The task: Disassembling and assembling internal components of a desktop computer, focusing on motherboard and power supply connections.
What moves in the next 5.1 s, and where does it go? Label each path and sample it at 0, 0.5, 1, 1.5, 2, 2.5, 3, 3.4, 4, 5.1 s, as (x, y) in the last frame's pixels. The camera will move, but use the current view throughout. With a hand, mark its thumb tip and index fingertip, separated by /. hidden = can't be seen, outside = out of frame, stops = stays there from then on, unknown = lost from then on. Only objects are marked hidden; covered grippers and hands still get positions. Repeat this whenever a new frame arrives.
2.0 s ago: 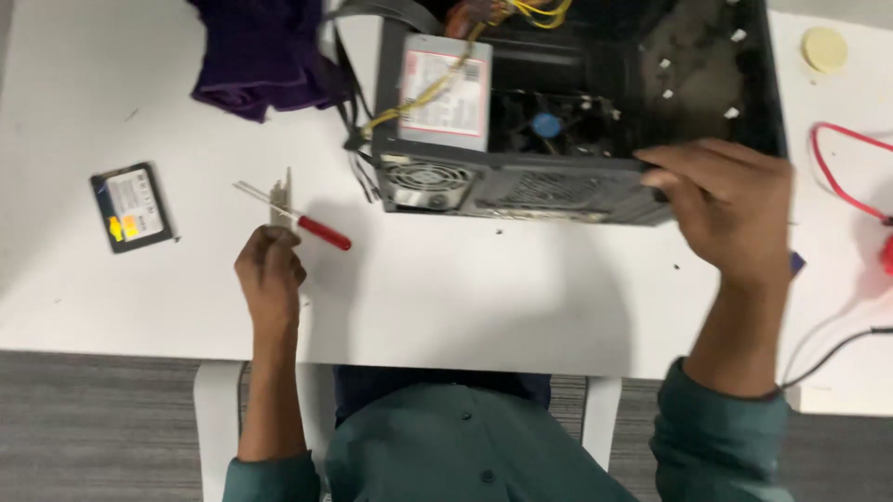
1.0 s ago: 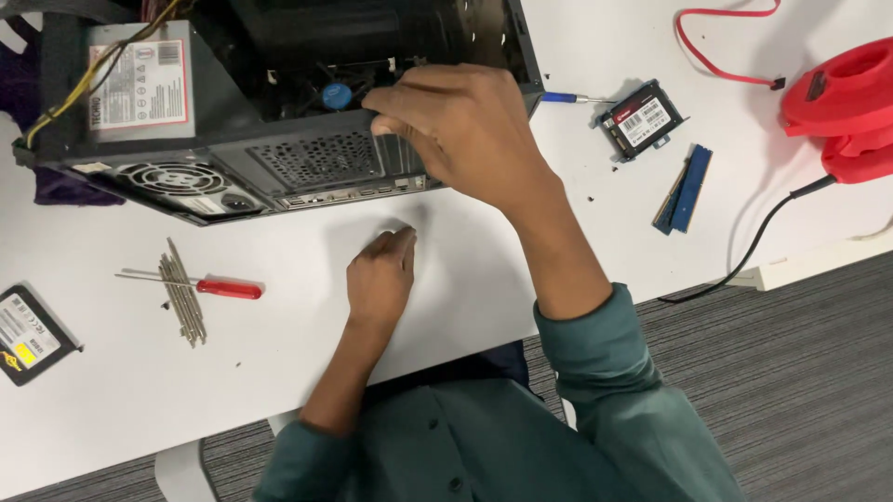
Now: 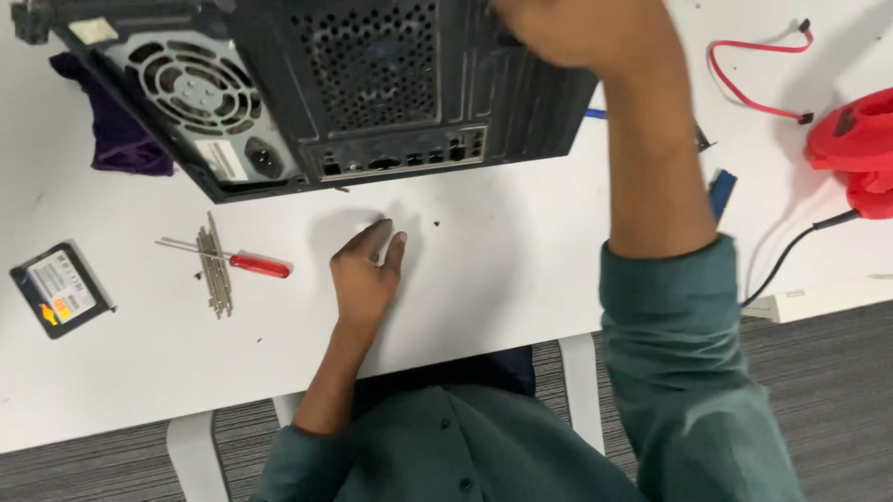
black open computer case: (328, 84) (324, 54) (339, 54) (339, 54) (339, 54) (339, 54) (339, 54) (339, 54) (339, 54) (381, 38)
red-handled screwdriver: (239, 261) (239, 261) (239, 261) (201, 247) (219, 261) stops
blue-handled screwdriver: (597, 114) (597, 114) (597, 114) (597, 114) (597, 114) (597, 114) (597, 114) (597, 114) (597, 114) (621, 68)
small black screw: (437, 223) (437, 223) (305, 229) (286, 250) (265, 274) (240, 302) stops
small black screw: (613, 202) (613, 202) (613, 202) (613, 202) (621, 195) (628, 189) (631, 192) (638, 185) hidden hidden
left hand: (399, 234)/(386, 217) (428, 229)/(424, 220) (306, 246)/(308, 228) (270, 257)/(270, 246) (308, 263)/(300, 246) (338, 270)/(329, 252) (278, 331)/(191, 321) (252, 306)/(167, 301) (371, 289)/(327, 267) (400, 197)/(416, 153)
right hand: (443, 16)/(449, 10) (406, 126)/(406, 107) (458, 207)/(447, 194) (485, 238)/(465, 220) (629, 197)/(626, 195) (638, 197)/(633, 186) (651, 186)/(652, 171) (638, 200)/(649, 173) (618, 154)/(622, 142) (580, 136)/(577, 119)

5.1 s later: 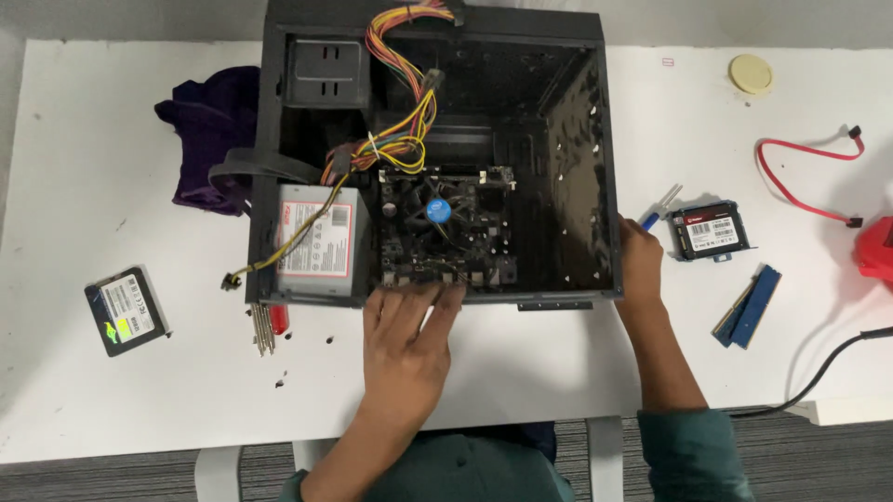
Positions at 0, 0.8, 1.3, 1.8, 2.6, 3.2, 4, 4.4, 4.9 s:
black open computer case: (435, 165) (433, 220) (426, 203) stops
multicolored power cable bundle with 24-pin connector: (405, 77) (405, 77) (405, 77) (349, 73) (425, 149) (484, 148) (489, 141) (380, 122) (368, 153)
blue-handled screwdriver: (653, 216) (605, 171) stops
left hand: (437, 321)/(456, 288) (381, 309)/(368, 283) (356, 227)/(314, 173) (320, 209)/(309, 174) (319, 162)/(299, 110) (479, 166)/(476, 155) (479, 169)/(465, 162) (443, 173)/(452, 178) (413, 208)/(421, 204)
right hand: (606, 234)/(605, 218) (620, 215)/(617, 208) (459, 78)/(456, 29) (431, 48)/(427, 24) (507, 169)/(495, 168) (520, 163)/(507, 182) (507, 167)/(494, 171) (527, 158)/(526, 127) (547, 156)/(546, 135)

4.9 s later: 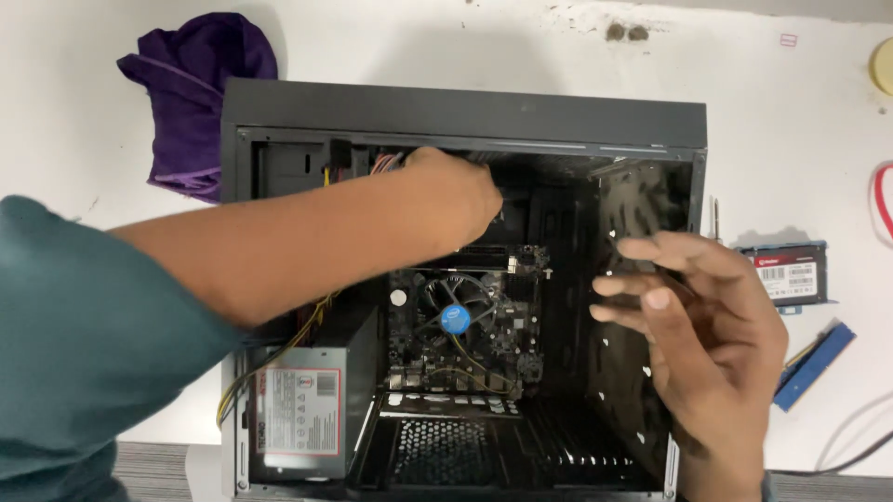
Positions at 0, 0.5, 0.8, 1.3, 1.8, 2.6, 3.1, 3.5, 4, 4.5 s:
black open computer case: (460, 296) (460, 296) (460, 296) (460, 296) (460, 296) (452, 262) (457, 255) (454, 245) (449, 234) (450, 230)
multicolored power cable bundle with 24-pin connector: (388, 163) (485, 216) (487, 224) (505, 193) (399, 154) (395, 155) (429, 150) (436, 144) (437, 145) (441, 150)
left hand: (444, 231)/(456, 217) (460, 228)/(469, 226) (472, 236)/(474, 219) (487, 212)/(470, 195) (462, 218)/(468, 218) (464, 217)/(469, 211) (467, 226)/(484, 216) (474, 217)/(493, 203) (470, 221)/(491, 204) (476, 223)/(501, 210)
right hand: (656, 286)/(664, 238) (668, 284)/(677, 253) (670, 277)/(674, 245) (734, 268)/(762, 246) (676, 394)/(700, 387) (640, 384)/(670, 381) (629, 382)/(666, 379) (620, 376)/(665, 375) (615, 374)/(657, 374) (768, 349)/(811, 343)

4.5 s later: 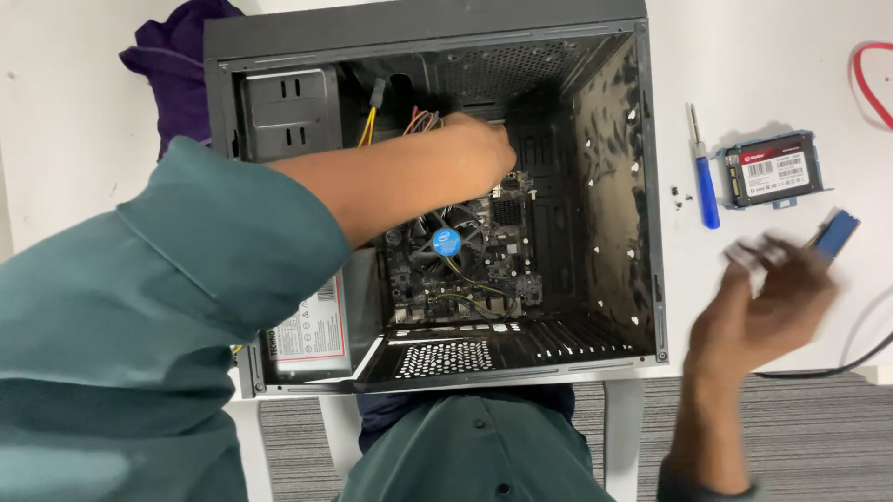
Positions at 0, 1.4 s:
right hand: (747, 254)/(786, 241) (528, 21)/(525, 25)

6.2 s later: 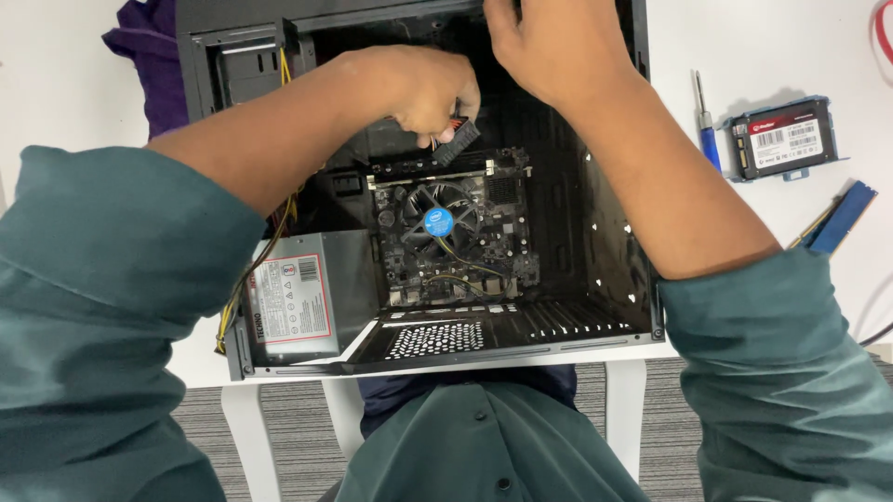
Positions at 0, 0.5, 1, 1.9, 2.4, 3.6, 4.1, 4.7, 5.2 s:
multicolored power cable bundle with 24-pin connector: (449, 137) (455, 140) (481, 125) (477, 120) (472, 105) (475, 102) (488, 100) (492, 132) (479, 175)
left hand: (444, 138)/(461, 126) (453, 142)/(467, 138) (442, 131)/(447, 103) (423, 140)/(430, 121) (426, 140)/(414, 121) (409, 67)/(404, 70) (479, 71)/(449, 65) (463, 124)/(415, 128) (394, 181)/(416, 160)

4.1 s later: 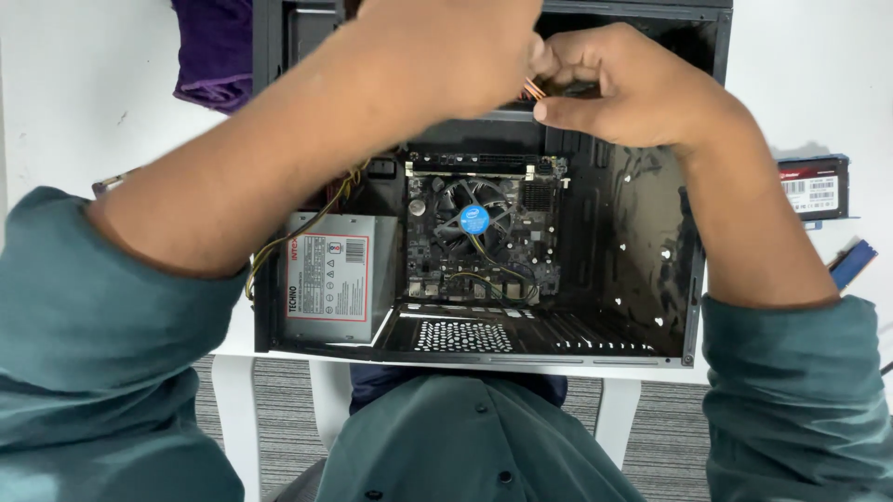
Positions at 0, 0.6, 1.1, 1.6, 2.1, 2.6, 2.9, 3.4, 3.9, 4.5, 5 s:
multicolored power cable bundle with 24-pin connector: (533, 91) (536, 124) (514, 167) (519, 190) (502, 193) (504, 179) (501, 164) (501, 158) (498, 150) (494, 108) (489, 170)
left hand: (531, 58)/(498, 47) (519, 109)/(463, 105) (433, 159)/(460, 140) (415, 231)/(462, 175) (491, 158)/(487, 173) (482, 169)/(495, 169) (485, 161)/(493, 156) (474, 161)/(473, 159) (477, 160)/(471, 164) (516, 129)/(542, 122) (501, 122)/(533, 100)
right hand: (539, 116)/(519, 91) (561, 136)/(542, 113) (569, 171)/(542, 154) (573, 177)/(540, 154) (570, 150)/(542, 121) (601, 146)/(565, 112) (598, 125)/(566, 101) (602, 119)/(573, 98) (604, 114)/(574, 89) (577, 104)/(572, 92) (565, 139)/(555, 113)

